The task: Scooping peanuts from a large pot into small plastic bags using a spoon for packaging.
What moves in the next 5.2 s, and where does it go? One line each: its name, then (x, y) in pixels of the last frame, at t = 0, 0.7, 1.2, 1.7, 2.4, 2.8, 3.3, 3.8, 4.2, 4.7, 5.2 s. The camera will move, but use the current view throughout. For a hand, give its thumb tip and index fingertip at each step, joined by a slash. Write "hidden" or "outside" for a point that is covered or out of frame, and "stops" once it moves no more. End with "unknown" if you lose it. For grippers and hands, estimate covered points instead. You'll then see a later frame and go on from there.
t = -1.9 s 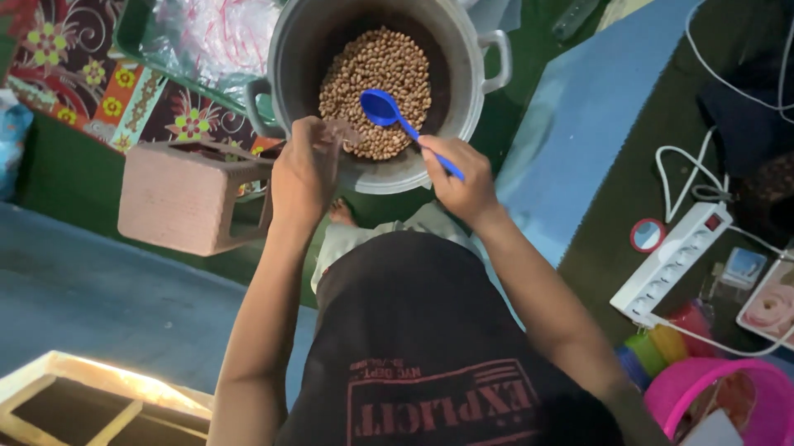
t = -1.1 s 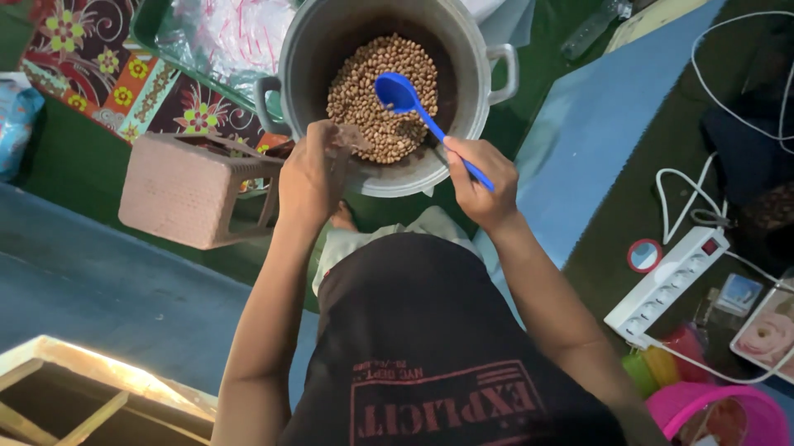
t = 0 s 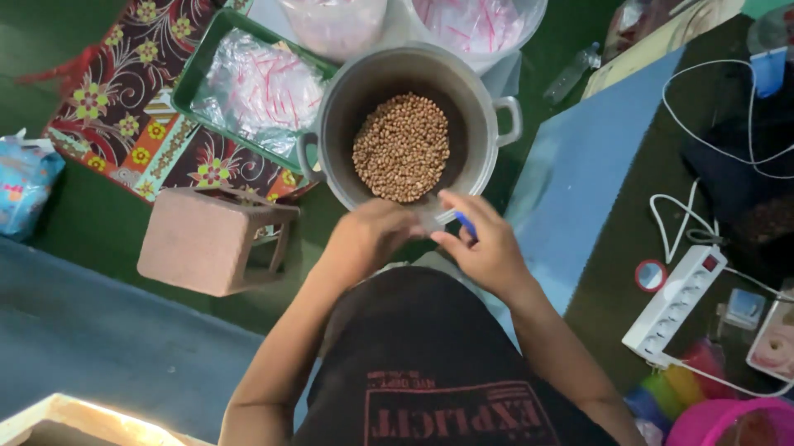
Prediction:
blue plastic spoon: (468, 225) (509, 256) (535, 239) (518, 267) (436, 276) (422, 289) (425, 292) (437, 275) (440, 255) (459, 268) (415, 274)
small clear zip bag: (424, 224) (453, 259) (309, 210) hidden hidden hidden hidden hidden hidden hidden hidden
small clear zip bag: hidden hidden hidden hidden hidden hidden (273, 92) (259, 181) (408, 264) (415, 264) (371, 264)
left hand: (411, 230)/(411, 224) (450, 262)/(449, 262) (308, 227)/(306, 227) (204, 32)/(194, 24) (279, 127)/(274, 116) (280, 90)/(269, 83) (274, 96)/(275, 99) (259, 183)/(259, 183) (402, 276)/(402, 268) (425, 283)/(415, 270) (369, 277)/(364, 267)
right hand: (435, 235)/(442, 194) (457, 261)/(465, 261) (506, 251)/(504, 240) (494, 276)/(493, 265) (421, 283)/(421, 268) (404, 292)/(409, 286) (409, 300)/(412, 291) (426, 291)/(421, 279) (426, 274)/(423, 271) (424, 269)/(418, 263) (382, 266)/(382, 260)

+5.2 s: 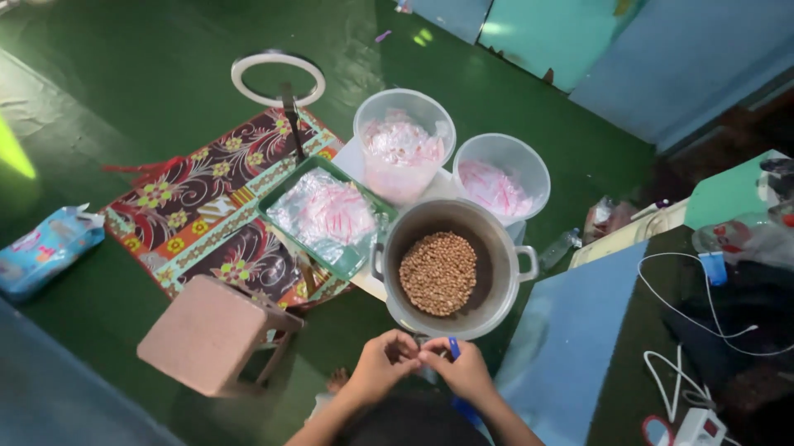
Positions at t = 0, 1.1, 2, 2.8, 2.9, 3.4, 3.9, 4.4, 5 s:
blue plastic spoon: (458, 373) (540, 346) (477, 253) (496, 264) (506, 262) (540, 259) (522, 259) (540, 291) (498, 307)
small clear zip bag: (418, 354) (484, 356) (435, 238) (441, 242) (444, 246) (461, 259) (460, 256) (460, 276) (455, 298)
left hand: (417, 366)/(415, 354) (461, 372)/(472, 363) (434, 246)/(434, 246) (441, 248)/(436, 247) (443, 251)/(439, 250) (458, 265)/(456, 250) (458, 268)/(453, 247) (461, 279)/(458, 273) (452, 298)/(452, 294)
right hand: (427, 359)/(426, 356) (500, 357)/(503, 356) (493, 273)/(486, 261) (517, 283)/(508, 273) (526, 281)/(516, 270) (563, 278)/(552, 267) (542, 292)/(536, 278) (525, 287)/(519, 277) (459, 297)/(458, 297)

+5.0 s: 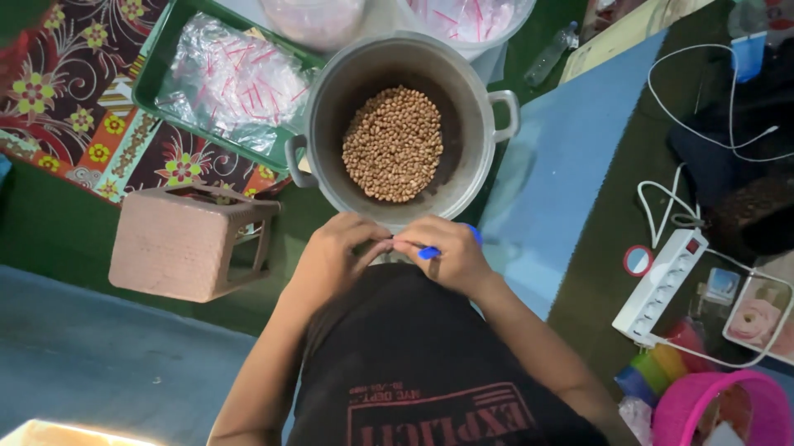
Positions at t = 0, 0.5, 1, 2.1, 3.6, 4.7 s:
blue plastic spoon: (447, 245) (482, 235) (505, 248) (406, 278) (478, 271) (479, 282)
small clear zip bag: (392, 244) (391, 210) hidden hidden hidden hidden
small clear zip bag: hidden hidden hidden hidden (425, 274) (415, 302)
left hand: (389, 244)/(389, 239) (400, 218)/(396, 215) outside (285, 93)/(275, 98) (449, 285)/(440, 281) (408, 311)/(405, 305)
right hand: (397, 243)/(397, 243) (442, 236)/(453, 214) (466, 235)/(466, 231) (388, 279)/(392, 267) (438, 281)/(440, 277) (448, 263)/(442, 274)

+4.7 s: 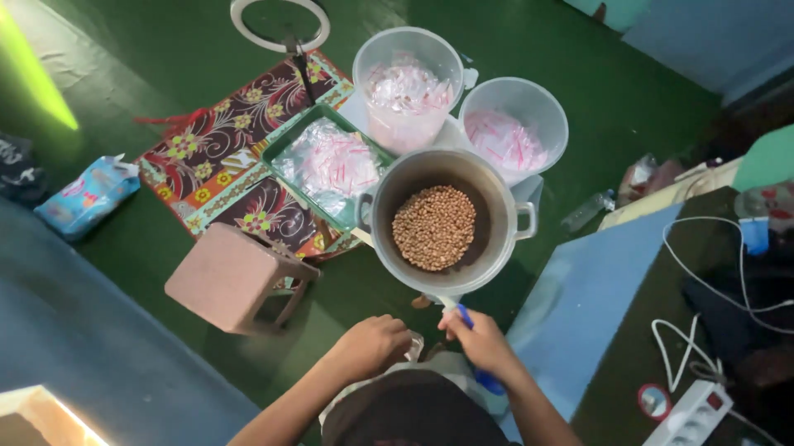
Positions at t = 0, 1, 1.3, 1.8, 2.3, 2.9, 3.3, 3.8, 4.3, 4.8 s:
blue plastic spoon: (476, 346) (471, 227) (460, 236) (475, 238) (493, 232) (465, 245) (512, 267) (448, 308) (467, 314) (529, 307)
small clear zip bag: (413, 346) (392, 321) (386, 297) (406, 258) (424, 244) (425, 229) (421, 242) (414, 299) (421, 306) (445, 272)
left hand: (404, 352)/(402, 346) (388, 325)/(389, 320) (380, 301)/(382, 298) (393, 265)/(395, 262) (416, 248)/(418, 246) (421, 238)/(416, 223) (418, 254)/(418, 244) (406, 312)/(413, 288) (418, 310)/(418, 309) (434, 282)/(436, 271)
right hand: (451, 319)/(444, 331) (480, 246)/(477, 229) (471, 253)/(465, 240) (492, 254)/(485, 244) (509, 250)/(504, 238) (478, 279)/(476, 265) (540, 305)/(515, 282) (422, 310)/(421, 303) (422, 307)/(424, 308) (490, 311)/(493, 301)

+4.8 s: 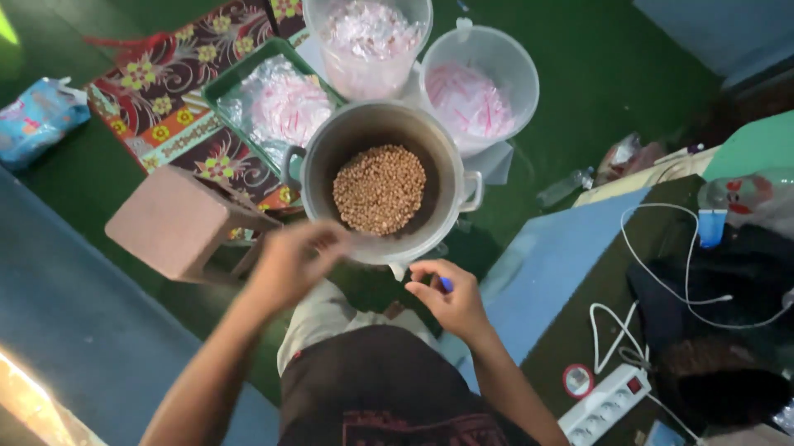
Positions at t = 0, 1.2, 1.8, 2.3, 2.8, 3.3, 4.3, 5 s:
blue plastic spoon: (447, 286) (351, 276) (403, 304) (358, 293) (339, 287) (419, 288) (389, 298) (459, 245)
small clear zip bag: hidden hidden (267, 132) (263, 217) (301, 291) (384, 288) (346, 285) (334, 259)
left hand: (343, 253)/(347, 241) (310, 139)/(321, 120) (267, 128)/(259, 129) (272, 252)/(278, 226) (290, 287)/(295, 283) (384, 291)/(381, 287) (328, 297)/(347, 289) (319, 275)/(320, 267)
right hand: (407, 286)/(412, 276) (330, 274)/(336, 266) (379, 309)/(378, 295) (327, 302)/(329, 270) (310, 294)/(309, 289) (380, 292)/(392, 285) (357, 292)/(361, 292) (513, 237)/(477, 236)

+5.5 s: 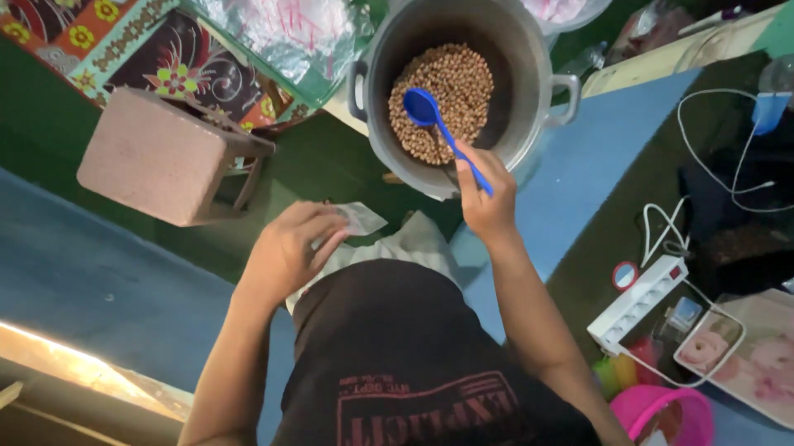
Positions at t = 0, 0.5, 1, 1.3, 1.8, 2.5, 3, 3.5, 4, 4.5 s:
blue plastic spoon: (445, 135) (498, 144) (468, 165) (455, 168) (515, 221) (547, 249) (558, 232) (473, 235) (442, 265) (444, 261)
small clear zip bag: (357, 219) (405, 195) (407, 143) (408, 131) (469, 199) (488, 249) outside hidden hidden hidden
left hand: (346, 230)/(343, 226) (400, 196)/(399, 189) (393, 155)/(387, 135) (400, 142)/(390, 123) (458, 210)/(455, 205) (478, 247)/(478, 249) outside outside (287, 11)/outside outside
right hand: (461, 161)/(455, 143) (521, 175)/(515, 157) (492, 217)/(494, 198) (469, 227)/(473, 210) (477, 214)/(495, 185) (500, 249)/(503, 256) (524, 231)/(525, 225) (445, 225)/(445, 223) (419, 255)/(421, 252) (418, 256)/(419, 253)

